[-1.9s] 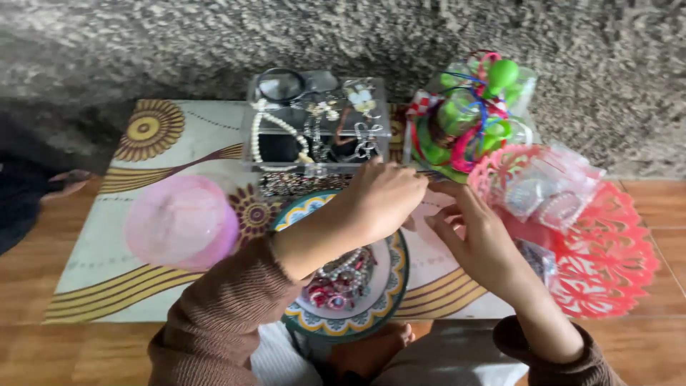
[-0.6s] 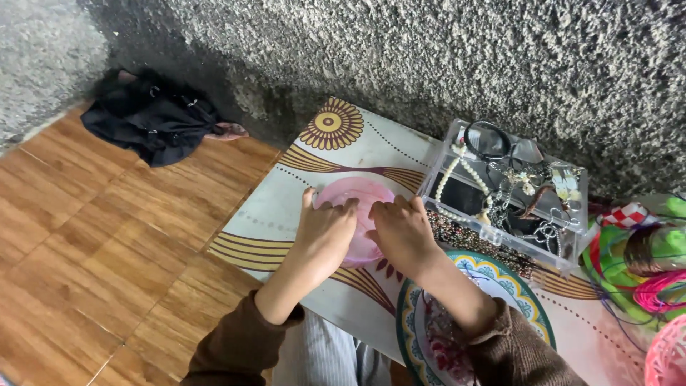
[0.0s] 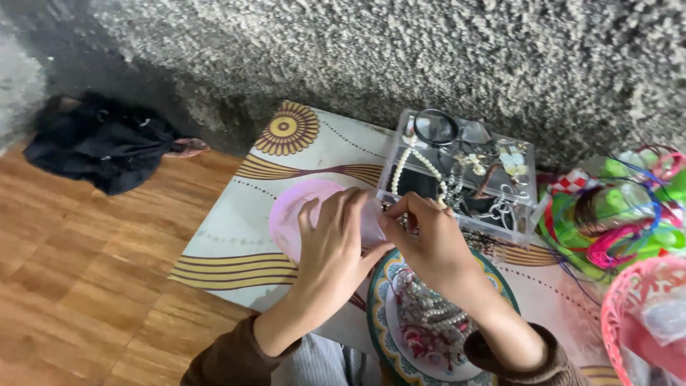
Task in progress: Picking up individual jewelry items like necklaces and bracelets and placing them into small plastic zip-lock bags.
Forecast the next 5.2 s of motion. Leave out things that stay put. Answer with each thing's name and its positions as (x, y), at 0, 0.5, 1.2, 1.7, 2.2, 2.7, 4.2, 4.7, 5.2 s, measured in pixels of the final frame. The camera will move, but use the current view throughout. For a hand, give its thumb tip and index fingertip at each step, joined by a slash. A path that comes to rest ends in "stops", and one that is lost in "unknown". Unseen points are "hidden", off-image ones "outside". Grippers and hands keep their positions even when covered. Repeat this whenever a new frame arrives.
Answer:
small clear zip-lock bag: (368, 220) (452, 255) (436, 238) (434, 226) (425, 240) (430, 247) (452, 293) (452, 295) (444, 294)
grey bead bracelet with blue cord: hidden hidden hidden hidden (441, 275) (454, 285) (462, 272) stops
left hand: (393, 247)/(373, 187) (473, 271)/(463, 240) (453, 256)/(452, 215) (440, 236)/(445, 210) (443, 251)/(444, 237) (446, 261)/(453, 244) (465, 275)/(460, 273) (464, 277)/(457, 276) (461, 285)/(462, 258)
right hand: (387, 224)/(391, 222) (472, 258)/(473, 226) (442, 287)/(449, 268) (460, 270)/(461, 262) (438, 289)/(443, 280) (468, 277)/(466, 273) (481, 270)/(485, 267) (491, 259)/(493, 261) (461, 283)/(460, 265)

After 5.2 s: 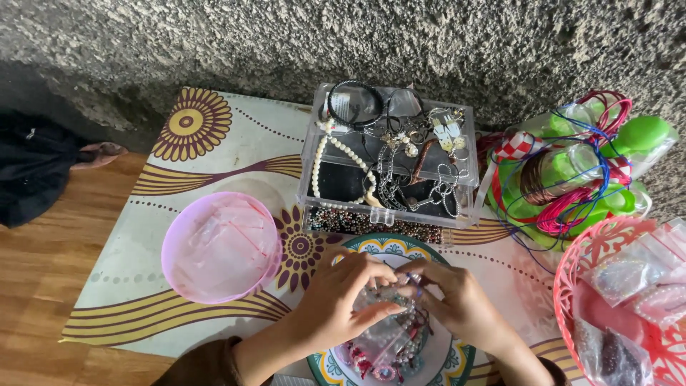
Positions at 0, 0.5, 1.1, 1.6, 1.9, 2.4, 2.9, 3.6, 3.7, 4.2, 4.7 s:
small clear zip-lock bag: (377, 325) (381, 344) (388, 334) (382, 288) (379, 287) (387, 304) (401, 321) (399, 319) (399, 321) (387, 308) (373, 304)
grey bead bracelet with blue cord: (401, 291) (446, 266) (439, 251) (444, 284) (430, 280) (435, 288) (433, 286) (427, 276) (419, 280) (405, 286) (394, 282)
left hand: (397, 306)/(393, 278) (365, 372)/(410, 322) (391, 367)/(413, 318) (406, 318)/(395, 258) (409, 316)/(393, 257) (405, 333)/(408, 278) (389, 324)/(423, 318) (390, 328)/(415, 318) (389, 328)/(404, 318) (382, 298)/(402, 299) (371, 281)/(403, 294)
right hand: (403, 295)/(401, 274) (454, 251)/(448, 241) (449, 248)/(447, 233) (482, 281)/(486, 270) (463, 277)/(463, 262) (467, 266)/(455, 259) (447, 267)/(436, 259) (440, 248)/(424, 241) (427, 253)/(414, 243) (418, 270)/(411, 259) (426, 262)/(413, 245)

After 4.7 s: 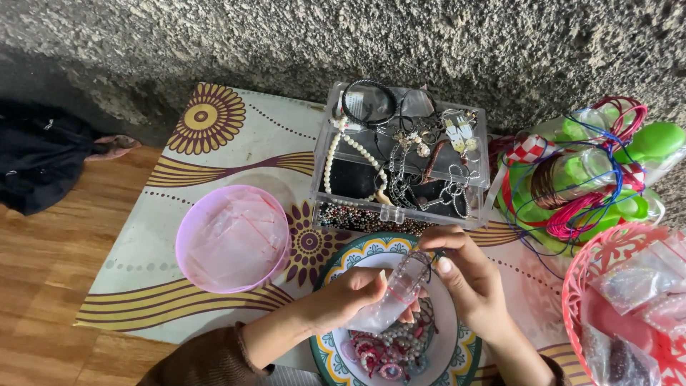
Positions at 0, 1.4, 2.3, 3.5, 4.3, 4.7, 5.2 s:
small clear zip-lock bag: (384, 302) (380, 304) (378, 299) (383, 311) (385, 303) (388, 296) (391, 273)
grey bead bracelet with blue cord: (405, 282) (384, 302) (380, 303) (383, 315) (384, 310) (385, 304) (390, 278)
left hand: (384, 279)/(414, 294) (381, 272)/(378, 296) (380, 264)/(386, 290) (386, 278)/(389, 304) (402, 301)/(423, 290) (397, 290)/(421, 265) (400, 288)/(407, 257)
right hand: (438, 264)/(426, 246) (426, 274)/(409, 253) (394, 291)/(395, 284) (398, 299)/(394, 291) (403, 293)/(404, 282) (421, 271)/(417, 255) (411, 280)/(414, 278)

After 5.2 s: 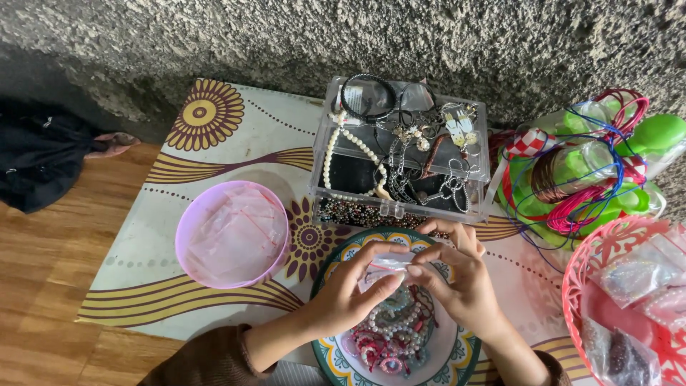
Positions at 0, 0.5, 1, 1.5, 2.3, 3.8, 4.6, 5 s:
small clear zip-lock bag: (388, 268) (395, 271) (392, 272) (397, 272) (415, 287) (685, 270) (685, 321) (685, 321)
grey bead bracelet with blue cord: (387, 273) hidden hidden hidden hidden outside outside outside
left hand: (397, 283)/(404, 252) (392, 274)/(388, 273) (393, 272)/(393, 271) (391, 276)/(385, 273) (404, 293)/(399, 293) (679, 275)/outside (407, 305)/(403, 258) (209, 252)/(208, 254)
right hand: (409, 275)/(412, 272) (401, 285)/(410, 277) (403, 280)/(413, 279) (404, 283)/(408, 280) (421, 288)/(419, 285) outside (436, 331)/(465, 257) (263, 277)/(265, 241)

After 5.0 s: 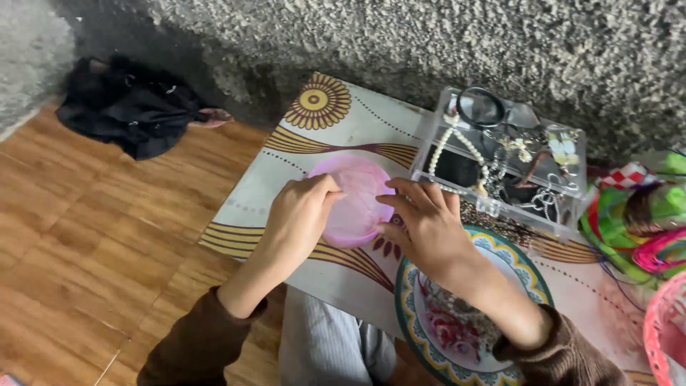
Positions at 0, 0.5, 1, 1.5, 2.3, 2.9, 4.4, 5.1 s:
small clear zip-lock bag: hidden (349, 190) (390, 197) (498, 251) (485, 238) (484, 252) (478, 264) (476, 265)
white pearl bracelet: hidden hidden hidden (500, 306) (508, 262) (533, 256) (500, 253) (486, 261)
left hand: (340, 195)/(338, 197) (341, 193)/(332, 184) (408, 218)/(397, 157) (518, 278)/(534, 224) (495, 258)/(506, 215) (496, 271)/(505, 240) (484, 236)/(509, 262) (483, 246)/(496, 275)
right hand: (374, 229)/(381, 201) (366, 194)/(376, 185) (402, 203)/(415, 206) (527, 266)/(531, 255) (503, 265)/(503, 250) (536, 265)/(536, 254) (520, 272)/(516, 253) (551, 273)/(502, 255)

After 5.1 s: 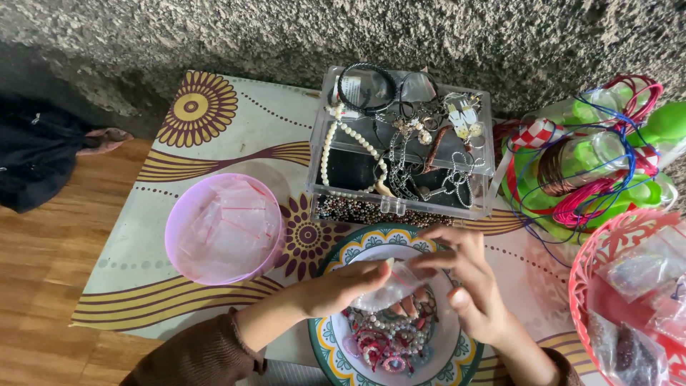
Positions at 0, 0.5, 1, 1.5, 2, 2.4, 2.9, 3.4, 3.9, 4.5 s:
small clear zip-lock bag: (386, 287) (369, 257) (386, 257) (403, 261) (403, 263) (400, 260) (396, 261) (397, 264) (399, 264) (402, 266)
white pearl bracelet: (386, 292) (368, 276) (381, 265) (400, 274) (400, 272) (400, 270) hidden hidden hidden hidden
left hand: (385, 269)/(413, 290) (382, 262)/(411, 229) (398, 274)/(410, 241) (398, 268)/(398, 258) (392, 255)/(390, 255) (391, 256)/(386, 255) (398, 264)/(391, 258) (398, 271)/(389, 267) (405, 275)/(402, 267) (406, 276)/(397, 270)
right hand: (455, 293)/(414, 267) (407, 282)/(404, 268) (397, 289)/(397, 268) (419, 269)/(423, 257) (422, 267)/(428, 257) (421, 267)/(430, 258) (419, 273)/(425, 263) (413, 277)/(428, 274) (414, 282)/(425, 275) (411, 283)/(423, 276)

